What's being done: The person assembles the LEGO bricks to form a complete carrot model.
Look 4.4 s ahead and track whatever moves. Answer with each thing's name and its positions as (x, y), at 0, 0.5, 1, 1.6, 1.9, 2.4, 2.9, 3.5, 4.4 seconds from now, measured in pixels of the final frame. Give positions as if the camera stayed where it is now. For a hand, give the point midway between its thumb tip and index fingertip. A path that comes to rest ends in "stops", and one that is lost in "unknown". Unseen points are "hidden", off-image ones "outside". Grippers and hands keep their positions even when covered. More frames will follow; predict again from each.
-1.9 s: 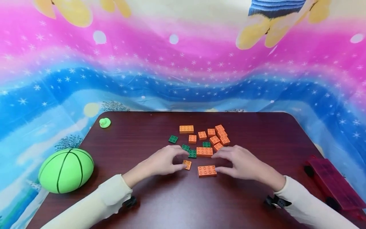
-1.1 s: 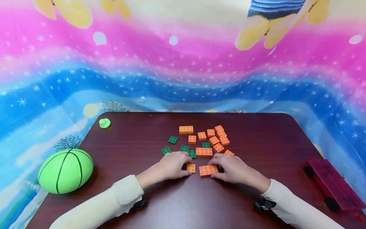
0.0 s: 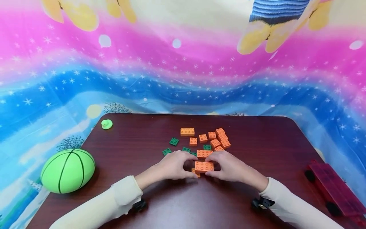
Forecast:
long orange brick: (204, 167) (197, 170) (196, 170) (196, 170) (196, 171) (200, 171) stops
long light orange brick: (187, 132) (187, 132) (187, 132) (187, 132) (187, 132) (187, 132) (187, 132) (189, 132) (188, 148)
left hand: (195, 168) (189, 172) (190, 174) (191, 174) (191, 174) (194, 174) (184, 131) (186, 132) (189, 148)
right hand: (202, 169) (195, 173) (192, 172) (193, 173) (193, 173) (195, 175) stops

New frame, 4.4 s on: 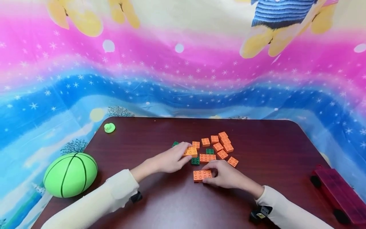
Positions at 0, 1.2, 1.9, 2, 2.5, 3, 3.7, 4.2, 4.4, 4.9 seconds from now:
long light orange brick: (190, 151) (190, 175) (190, 173) stops
left hand: (191, 152) (193, 178) stops

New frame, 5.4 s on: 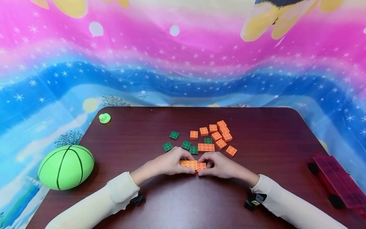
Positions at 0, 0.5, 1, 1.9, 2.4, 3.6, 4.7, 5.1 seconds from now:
long orange brick: (206, 148) (206, 148) (206, 147) (206, 145) (212, 147) (207, 162) stops
right hand: (194, 169) (202, 154) (203, 149) (200, 146) (204, 148) (197, 164) (196, 168) (196, 170)

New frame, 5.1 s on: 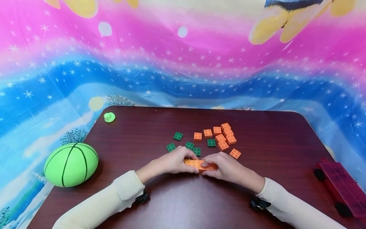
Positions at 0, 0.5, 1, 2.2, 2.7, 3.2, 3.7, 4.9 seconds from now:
small square orange brick: (198, 136) (198, 136) (199, 136) (186, 157) (187, 160) stops
left hand: (196, 167) (194, 140) (198, 138) (188, 159) (189, 164) (190, 159) stops

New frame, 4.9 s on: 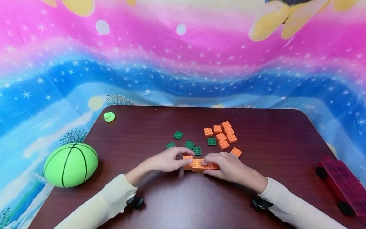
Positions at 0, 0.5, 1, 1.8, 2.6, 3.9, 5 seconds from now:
small square orange brick: (236, 153) (236, 153) (236, 153) (237, 155) (223, 156) (216, 158) (217, 159)
left hand: (191, 159) (197, 165) (195, 163) (199, 162) (203, 163) stops
right hand: (201, 171) (204, 172) (206, 169) (234, 159) (220, 161) (214, 163) (215, 164)

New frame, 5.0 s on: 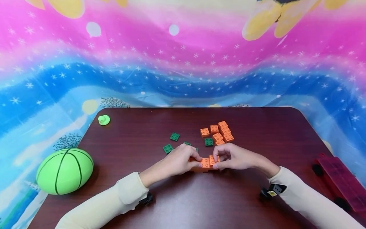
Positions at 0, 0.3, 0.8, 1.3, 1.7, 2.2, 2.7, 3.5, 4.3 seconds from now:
small square orange brick: (205, 132) (205, 132) (205, 132) (205, 132) (205, 132) (205, 132) (205, 132) (206, 131) (198, 152)
left hand: (200, 164) (200, 164) (200, 164) (200, 164) (200, 164) (201, 158) (204, 131) (203, 133) (196, 153)
right hand: (212, 165) (212, 166) (211, 167) (211, 166) (212, 167) (205, 168) stops

